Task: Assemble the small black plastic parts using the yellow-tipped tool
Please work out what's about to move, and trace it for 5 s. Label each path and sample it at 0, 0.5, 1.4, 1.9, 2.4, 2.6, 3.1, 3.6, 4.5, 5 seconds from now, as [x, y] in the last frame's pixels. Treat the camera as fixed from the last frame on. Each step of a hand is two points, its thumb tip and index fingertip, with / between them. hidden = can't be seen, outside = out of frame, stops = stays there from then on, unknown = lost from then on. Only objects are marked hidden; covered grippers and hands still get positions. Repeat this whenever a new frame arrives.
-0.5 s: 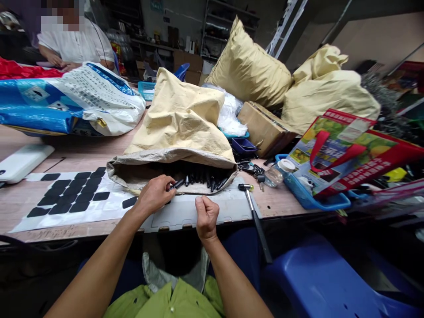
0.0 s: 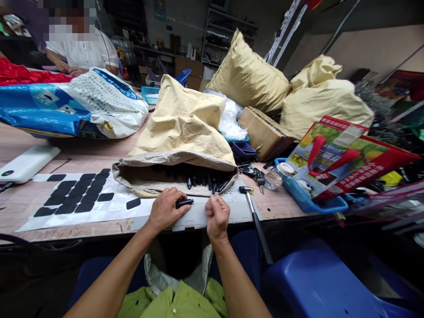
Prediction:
small yellow-tipped hammer: [257, 223] [258, 221] [212, 226] [217, 227] [235, 219] [233, 208] stops
left hand: [189, 204]/[186, 200] [187, 209]/[187, 202] [189, 209]/[187, 203] [188, 209]/[188, 202] [186, 206]/[187, 201] [186, 203]/[188, 201] [185, 198]/[187, 201] stops
right hand: [215, 197]/[214, 210] [250, 205]/[253, 205] [202, 215]/[194, 199] [208, 214]/[200, 200] [226, 210]/[215, 199] [225, 207]/[212, 203] [224, 207]/[213, 203] [225, 208]/[214, 202] [221, 208]/[214, 201] [189, 204]/[193, 200]

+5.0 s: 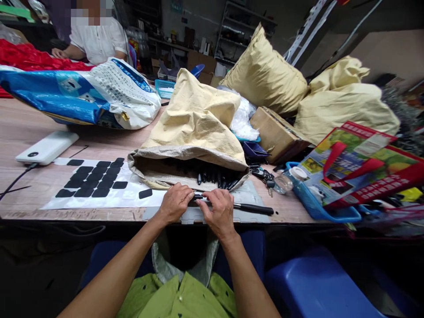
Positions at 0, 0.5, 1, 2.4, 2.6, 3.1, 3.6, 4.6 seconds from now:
black plastic pen-shaped part: hidden hidden hidden [196, 181] [197, 196] [201, 201] [193, 189] [194, 199]
left hand: [195, 193]/[192, 201] [195, 195]/[193, 202] [195, 195]/[194, 202] [196, 187]/[192, 188] [193, 198]/[192, 196] [203, 206]/[201, 199] [202, 194]/[199, 189] [197, 202]/[196, 197]
right hand: [199, 200]/[202, 196] [200, 198]/[201, 199] [209, 199]/[207, 194] [221, 201]/[211, 204] [221, 201]/[211, 204] [221, 201]/[211, 204] [221, 202]/[211, 204] [241, 207]/[237, 197]

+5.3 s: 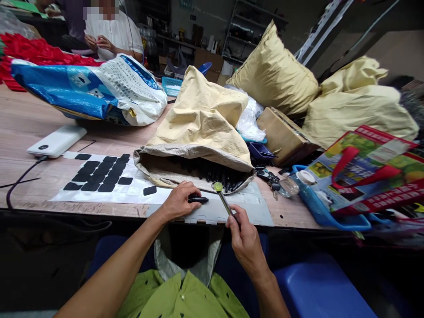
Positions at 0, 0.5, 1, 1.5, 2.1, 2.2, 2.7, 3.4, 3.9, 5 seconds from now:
small yellow-tipped hammer: [234, 219] [221, 224] [223, 226] [245, 227] [265, 224] stops
black plastic pen-shaped part: [198, 200] [196, 198] [197, 198] [199, 195] [200, 196] [199, 197] [200, 198] [199, 209] hidden hidden
left hand: [200, 204]/[200, 199] [200, 202]/[199, 200] [199, 202]/[202, 198] [200, 197]/[201, 197] [199, 192]/[193, 203] [199, 193]/[193, 203] [199, 195]/[193, 205] [201, 211]/[197, 211] [187, 249]/[184, 252] [237, 190]/[236, 186]
right hand: [231, 218]/[228, 207] [220, 227]/[215, 208] [223, 228]/[220, 208] [242, 225]/[240, 211] [262, 221]/[263, 211] stops

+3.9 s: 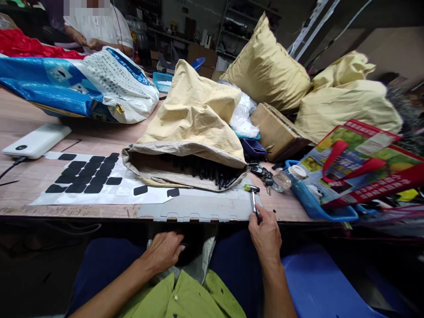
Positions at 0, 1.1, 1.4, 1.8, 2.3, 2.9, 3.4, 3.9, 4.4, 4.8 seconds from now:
small yellow-tipped hammer: [259, 220] [259, 221] [259, 221] [258, 220] [259, 220] [223, 222] [210, 226] [224, 221] [226, 226] [225, 226]
black plastic pen-shaped part: hidden [232, 183] [228, 183] [199, 196] [198, 201] [198, 197] [194, 197] [197, 197] stops
left hand: [181, 247]/[179, 250] [231, 186]/[230, 182] [229, 185]/[228, 181] [199, 197]/[199, 194] [199, 204]/[198, 198] [196, 201]/[197, 197] [196, 201]/[196, 197] [196, 200]/[198, 196] [196, 194]/[198, 195] [199, 199]/[198, 195]
right hand: [255, 214]/[256, 204] [255, 214]/[255, 204] [256, 214]/[255, 205] [255, 214]/[255, 204] [253, 212]/[256, 204] [224, 227]/[222, 209] [212, 228]/[207, 212] [223, 224]/[221, 208] [224, 224]/[223, 211] [223, 224]/[223, 211]

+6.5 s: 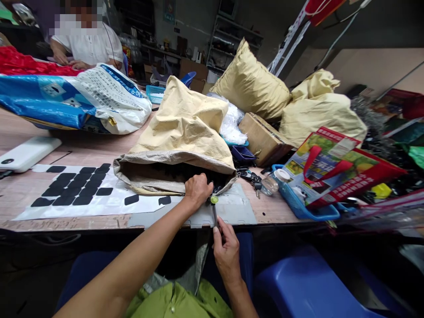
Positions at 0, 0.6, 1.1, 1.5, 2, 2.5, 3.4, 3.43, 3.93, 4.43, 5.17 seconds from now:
small yellow-tipped hammer: [217, 230] [217, 231] [215, 229] [201, 230] [209, 230] [226, 230] stops
black plastic pen-shaped part: hidden [188, 206] [187, 206] [184, 205] [186, 206] [188, 204] [188, 204] [188, 205] [192, 258] hidden hidden
left hand: [212, 181]/[205, 182] [183, 211]/[183, 207] [187, 210]/[186, 205] [187, 210]/[186, 205] [186, 210]/[187, 205] [187, 204]/[187, 205] [186, 199]/[181, 209] [186, 199]/[181, 209] [189, 252]/[184, 262] [191, 202]/[191, 204] [182, 207]/[184, 203]
right hand: [217, 229]/[216, 216] [218, 229]/[217, 215] [215, 231]/[213, 216] [204, 233]/[198, 215] [211, 233]/[206, 216] [225, 231]/[222, 218] stops

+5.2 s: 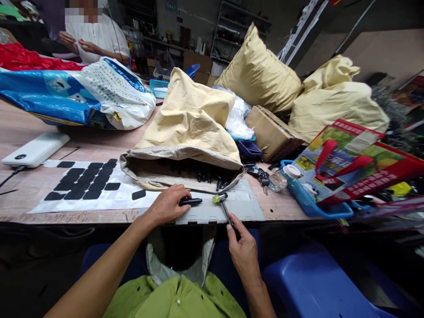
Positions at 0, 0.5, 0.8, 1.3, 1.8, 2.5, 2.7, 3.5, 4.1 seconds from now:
small yellow-tipped hammer: [233, 226] [228, 225] [211, 226] [213, 224] [237, 224] [247, 227] stops
left hand: [188, 203]/[190, 199] [192, 205]/[191, 200] [191, 205]/[192, 200] [191, 205]/[191, 200] [189, 204]/[190, 198] [187, 202]/[190, 197] [188, 201]/[191, 196] [189, 195]/[191, 197] [175, 255]/[176, 257]
right hand: [229, 225]/[228, 213] [225, 228]/[226, 212] [211, 230]/[209, 211] [212, 230]/[209, 211] [235, 225]/[236, 211] [245, 224]/[246, 212] stops

